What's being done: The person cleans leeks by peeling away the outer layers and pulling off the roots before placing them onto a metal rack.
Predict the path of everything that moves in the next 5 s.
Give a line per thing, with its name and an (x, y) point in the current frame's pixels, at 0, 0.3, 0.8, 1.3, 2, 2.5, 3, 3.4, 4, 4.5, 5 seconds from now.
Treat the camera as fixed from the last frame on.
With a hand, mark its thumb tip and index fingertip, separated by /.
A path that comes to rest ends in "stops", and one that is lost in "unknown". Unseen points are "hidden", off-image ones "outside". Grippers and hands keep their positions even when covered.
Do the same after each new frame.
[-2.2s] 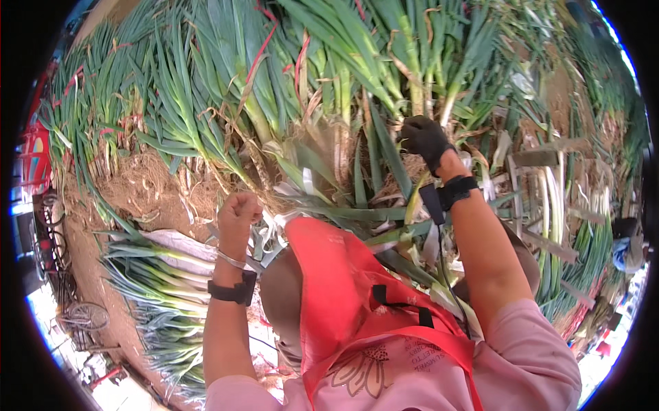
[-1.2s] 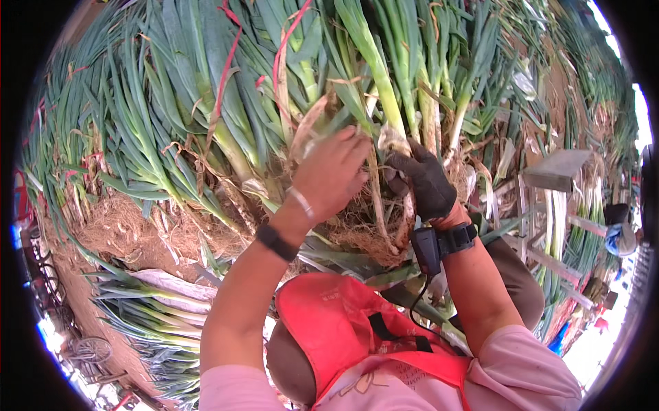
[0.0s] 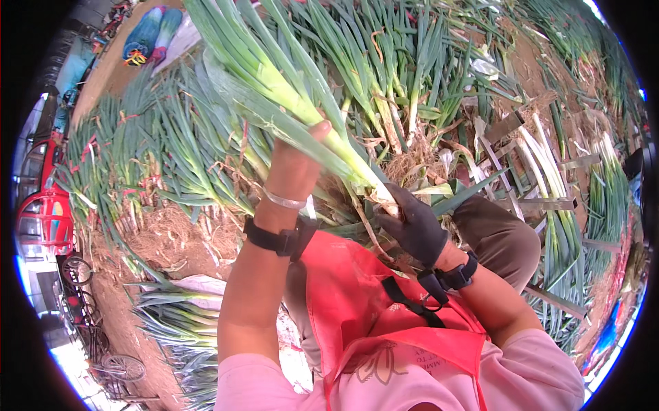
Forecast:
large leek with white stalk and green leaves: (314, 121) (295, 113) (172, 142) (305, 203) (311, 202) (334, 217) (361, 228) (349, 225) (333, 238) (269, 204) (137, 178)
left hand: (325, 128)/(319, 108) (326, 116)/(307, 106) (132, 138)/(134, 127) (294, 221)/(330, 147) (294, 224)/(314, 144) (335, 243)/(366, 159) (429, 312)/(433, 192) (304, 265)/(361, 170) (345, 243)/(322, 193) (216, 174)/(208, 161) (61, 172)/(70, 169)
right hand: (380, 221)/(385, 182) (373, 195)/(386, 164) (457, 272)/(451, 256) (368, 328)/(323, 239) (400, 276)/(407, 232) (394, 301)/(405, 272) (390, 265)/(387, 254) (394, 287)/(407, 279) (386, 297)/(395, 285) (408, 351)/(409, 344) (471, 302)/(468, 291)

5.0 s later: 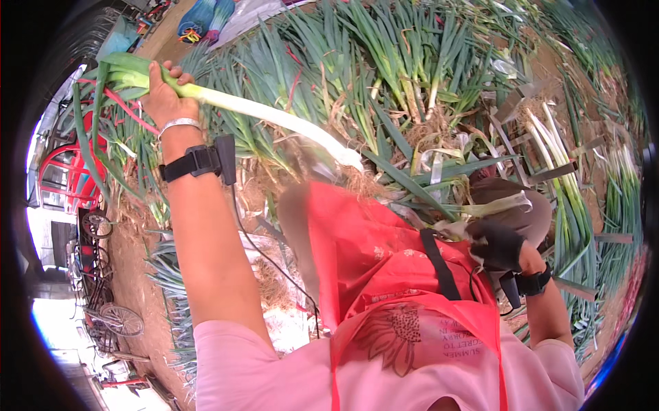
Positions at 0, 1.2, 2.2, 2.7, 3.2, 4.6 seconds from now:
large leek with white stalk and green leaves: (206, 96) (242, 141) (286, 130) (282, 124) (246, 126) (217, 133)
left hand: (158, 62)/(165, 64) (161, 122)/(196, 107) (198, 88)/(260, 62) (208, 67)/(259, 54) (175, 74)/(204, 73) (113, 101)/(159, 77)
right hand: (474, 244)/(471, 231) (436, 198)/(431, 148) (411, 130)/(404, 125) (462, 155)/(457, 155) (437, 178)/(438, 156) (467, 166)/(463, 148)

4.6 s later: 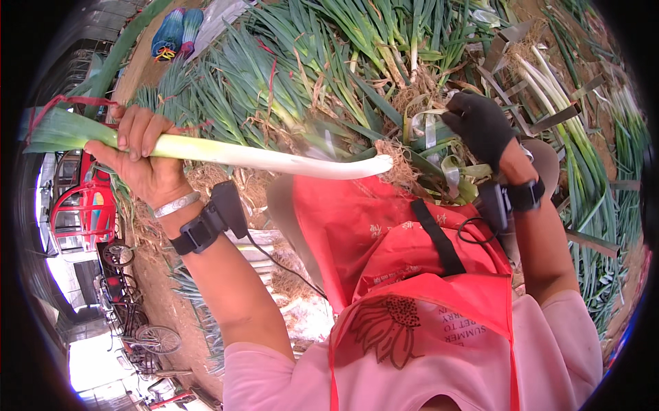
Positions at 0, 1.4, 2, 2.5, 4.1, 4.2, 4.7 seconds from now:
large leek with white stalk and green leaves: (180, 147) (422, 15) (409, 53) (397, 68) (393, 59) (389, 59) (406, 73)
left hand: (82, 148)/(114, 114) (315, 125)/(288, 112) (308, 144)/(290, 140) (311, 152)/(296, 152) (289, 128)/(289, 126) (285, 129)/(288, 128) (231, 201)/(237, 203)
right hand: (459, 125)/(452, 106) outside (460, 3)/(432, 6) (432, 24)/(410, 27) (421, 12)/(402, 33) (414, 12)/(397, 34) (439, 23)/(427, 27)

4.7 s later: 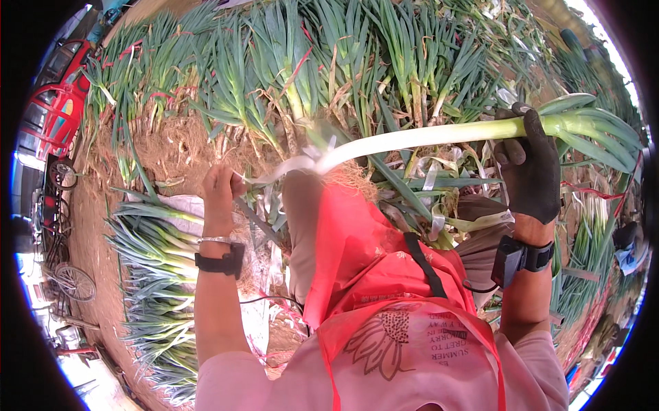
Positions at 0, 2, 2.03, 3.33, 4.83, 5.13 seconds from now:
large leek with white stalk and green leaves: (484, 130) (471, 122) (472, 122) (477, 121) (565, 181) (569, 184)
left hand: (225, 167)/(231, 172) (324, 159)/(313, 151) (325, 159)/(314, 151) (326, 163)/(328, 160) (324, 127)/(324, 97) (394, 156)/(391, 119)
right hand: (531, 113)/(517, 108) (522, 103)/(505, 100) (523, 104)/(506, 101) (524, 105)/(511, 105) (609, 202)/(603, 175) (605, 202)/(599, 176)

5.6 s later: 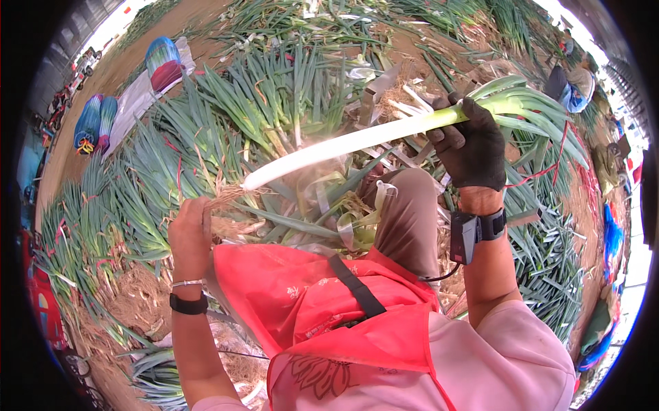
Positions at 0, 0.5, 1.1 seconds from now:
large leek with white stalk and green leaves: (427, 122) (476, 99) (524, 115)
left hand: (205, 210)/(205, 200) (257, 195)/(259, 176) (351, 227)/(361, 214)
right hand: (474, 105)/(456, 98) (534, 98)/(521, 86) (564, 87)/(550, 88)

